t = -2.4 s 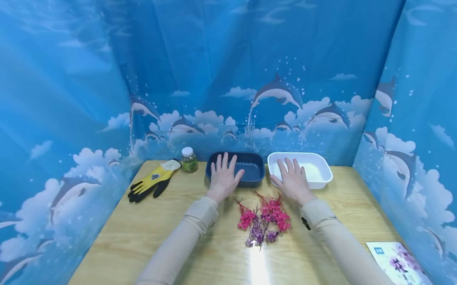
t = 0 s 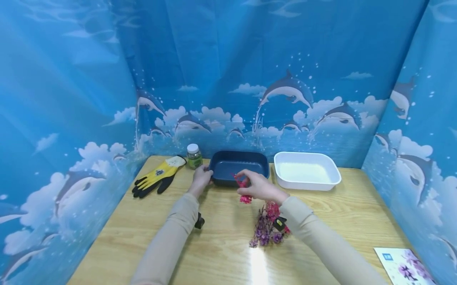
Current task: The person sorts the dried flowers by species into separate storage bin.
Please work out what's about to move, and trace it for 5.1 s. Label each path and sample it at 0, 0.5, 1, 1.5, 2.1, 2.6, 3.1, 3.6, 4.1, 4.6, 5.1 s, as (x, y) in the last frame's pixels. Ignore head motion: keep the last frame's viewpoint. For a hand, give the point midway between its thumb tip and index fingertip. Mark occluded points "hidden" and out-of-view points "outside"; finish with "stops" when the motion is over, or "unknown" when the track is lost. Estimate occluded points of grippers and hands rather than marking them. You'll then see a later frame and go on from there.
small pink dried flower sprig: (245, 194) (237, 176) (231, 171) (225, 173) stops
long-stemmed pink dried flower sprig: (272, 211) (272, 211) (272, 211) (272, 211) (272, 211) (272, 211) (277, 212) (278, 207) (276, 197) (269, 180) (257, 161)
right hand: (235, 185) (231, 168) (228, 162) (226, 158) (245, 165) (261, 189) (266, 201) (268, 193) (274, 181) (267, 170) (258, 157)

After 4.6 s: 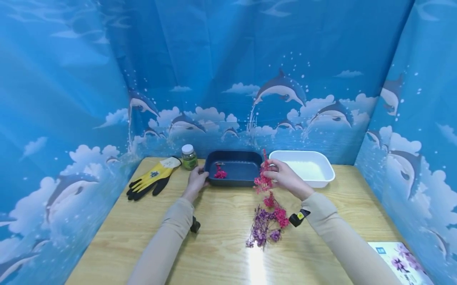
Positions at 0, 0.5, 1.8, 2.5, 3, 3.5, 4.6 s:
long-stemmed pink dried flower sprig: (264, 179) (252, 160) (235, 168) stops
two-cluster pink dried flower sprig: (277, 211) (277, 211) (277, 211) (277, 211) (277, 211) (279, 213) (285, 198)
right hand: (262, 169) (253, 156) (236, 157) (250, 157) (263, 176) (267, 187) (279, 191)

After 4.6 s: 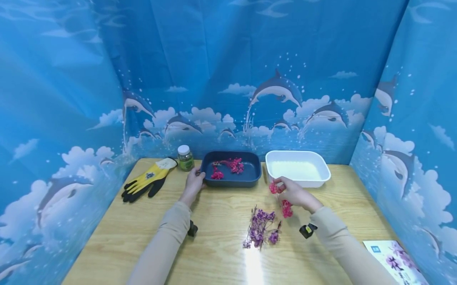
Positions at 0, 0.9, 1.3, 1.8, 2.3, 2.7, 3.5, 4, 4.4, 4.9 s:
two-cluster pink dried flower sprig: (281, 199) (258, 165) (237, 160) (235, 163) (235, 165) (238, 175) stops
left hand: (202, 170) (201, 170) (202, 170) (202, 171) (203, 171) (203, 171) (200, 167) (242, 176) (282, 216) (282, 238)
right hand: (276, 191) (253, 159) (241, 157) (237, 161) (234, 165) (242, 157) (292, 142) (333, 158) (331, 171) (329, 175)

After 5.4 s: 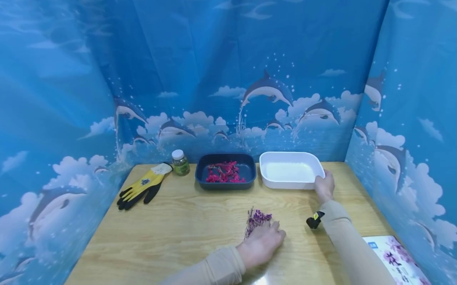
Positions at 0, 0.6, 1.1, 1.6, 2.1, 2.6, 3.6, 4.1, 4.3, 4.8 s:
small purple dried flower sprig: hidden hidden hidden (280, 214) (268, 187) (262, 172) (278, 181) stops
left hand: (276, 242) (273, 244) (282, 240) (285, 216) (273, 188) (265, 174) (266, 164) (265, 191) (258, 200) (247, 213)

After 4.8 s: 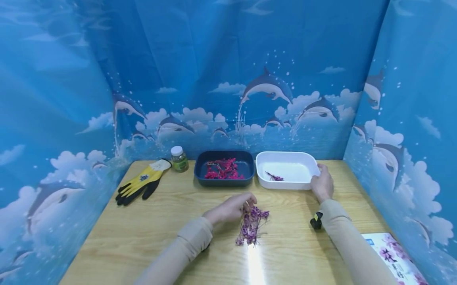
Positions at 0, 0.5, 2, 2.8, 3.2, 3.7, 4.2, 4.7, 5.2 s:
branching purple dried flower sprig: (247, 229) (247, 229) (271, 179) (280, 158) (282, 158) (283, 154) (280, 174) stops
left hand: (245, 210) (240, 220) (266, 183) (275, 162) (277, 160) (280, 156) (274, 151) (272, 180) (266, 218)

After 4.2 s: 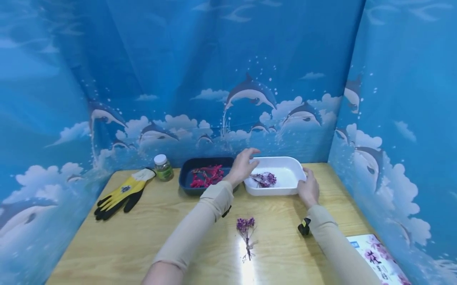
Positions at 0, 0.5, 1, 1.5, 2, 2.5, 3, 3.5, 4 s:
fan-shaped purple dried flower sprig: (246, 230) (246, 230) (246, 230) (247, 234) (251, 234) (261, 209) (270, 187) (274, 180) (275, 175)
left hand: (260, 156) (258, 186) (253, 226) (247, 234) (251, 232) (262, 208) (268, 186) (266, 175) (271, 170)

